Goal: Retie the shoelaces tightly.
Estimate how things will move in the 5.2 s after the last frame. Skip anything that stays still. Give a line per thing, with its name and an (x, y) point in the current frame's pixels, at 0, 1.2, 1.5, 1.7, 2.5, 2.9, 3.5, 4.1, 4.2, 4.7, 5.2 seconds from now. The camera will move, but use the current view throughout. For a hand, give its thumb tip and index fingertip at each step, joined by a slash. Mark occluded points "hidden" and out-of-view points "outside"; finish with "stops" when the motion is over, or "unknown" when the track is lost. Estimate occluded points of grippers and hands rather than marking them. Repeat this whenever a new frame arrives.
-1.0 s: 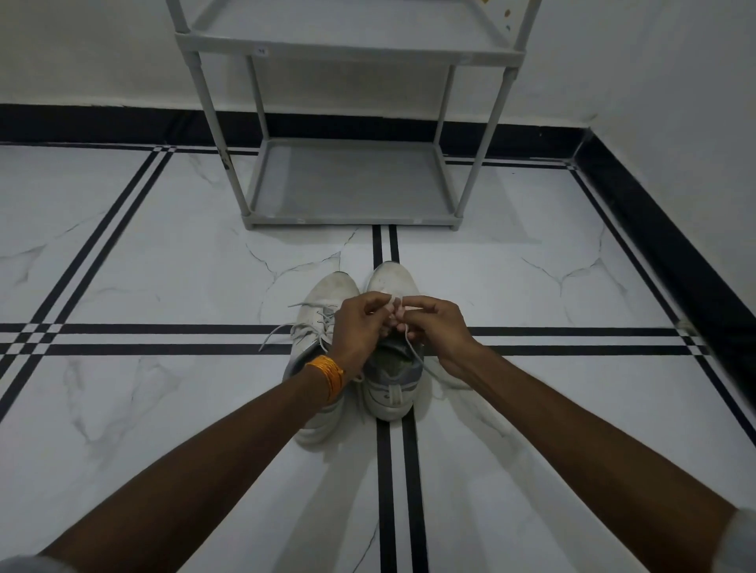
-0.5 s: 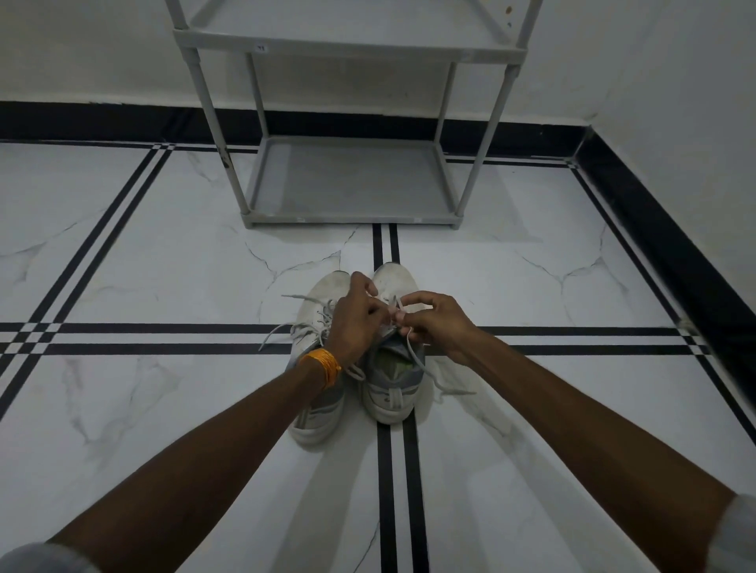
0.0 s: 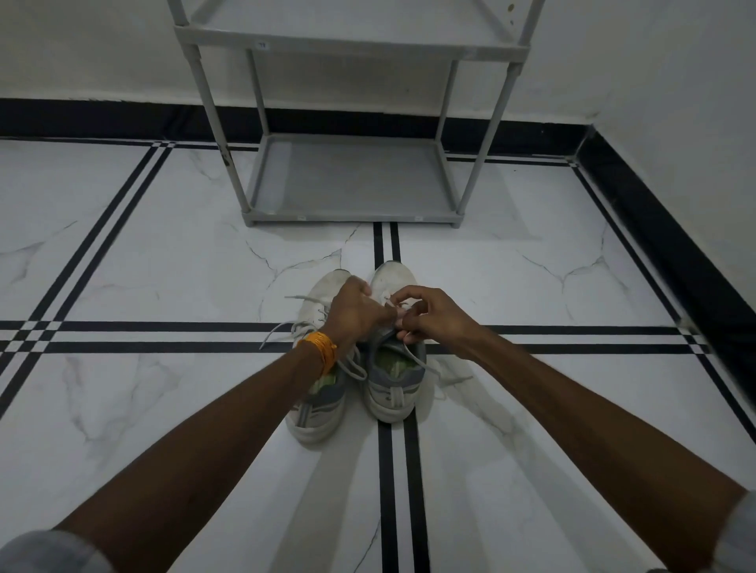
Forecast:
left hand: (404, 311)/(379, 296) (394, 322)/(394, 332) (392, 322)/(396, 331) (392, 321)/(392, 333) (381, 317)/(380, 308) (379, 324)/(383, 312) (370, 325)/(367, 314) (360, 326)/(363, 304) (354, 320)/(357, 311) (332, 344)/(343, 331) (360, 313)/(365, 286)
right hand: (401, 325)/(392, 309) (408, 320)/(408, 317) (398, 315)/(405, 321) (395, 318)/(405, 321) (423, 328)/(428, 338) (425, 322)/(421, 323) (423, 335)/(434, 343) (423, 337)/(444, 347) (422, 345)/(440, 351) (438, 343)/(451, 360) (442, 314)/(453, 294)

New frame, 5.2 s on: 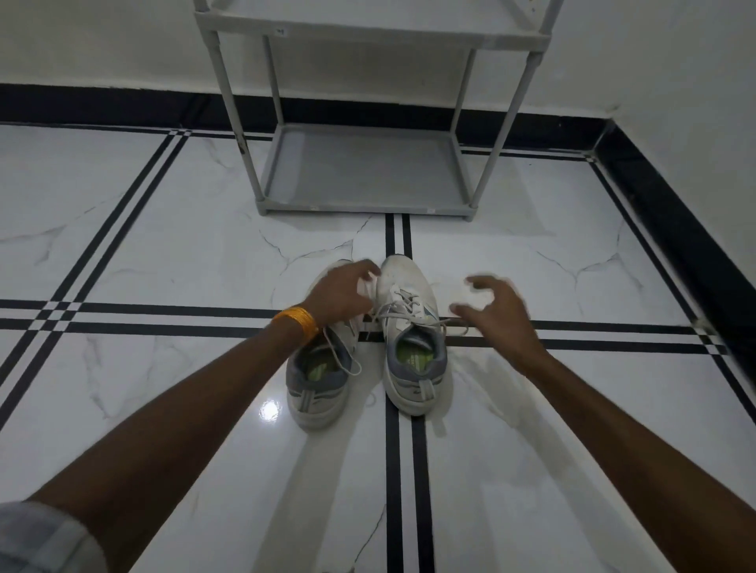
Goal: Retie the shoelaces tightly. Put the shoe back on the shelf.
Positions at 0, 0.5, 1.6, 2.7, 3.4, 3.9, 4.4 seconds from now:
white left sneaker: (324, 343) (324, 343) (324, 343) (337, 155) hidden outside outside
white right sneaker: (411, 334) (412, 338) (408, 331) (424, 200) outside outside outside
left hand: (371, 302)/(376, 276) (401, 319)/(402, 317) (402, 297)/(395, 280) (320, 223)/(305, 172) unknown
right hand: (453, 306)/(465, 286) (424, 326)/(435, 323) (423, 319)/(435, 327) (449, 217)/(448, 199) unknown

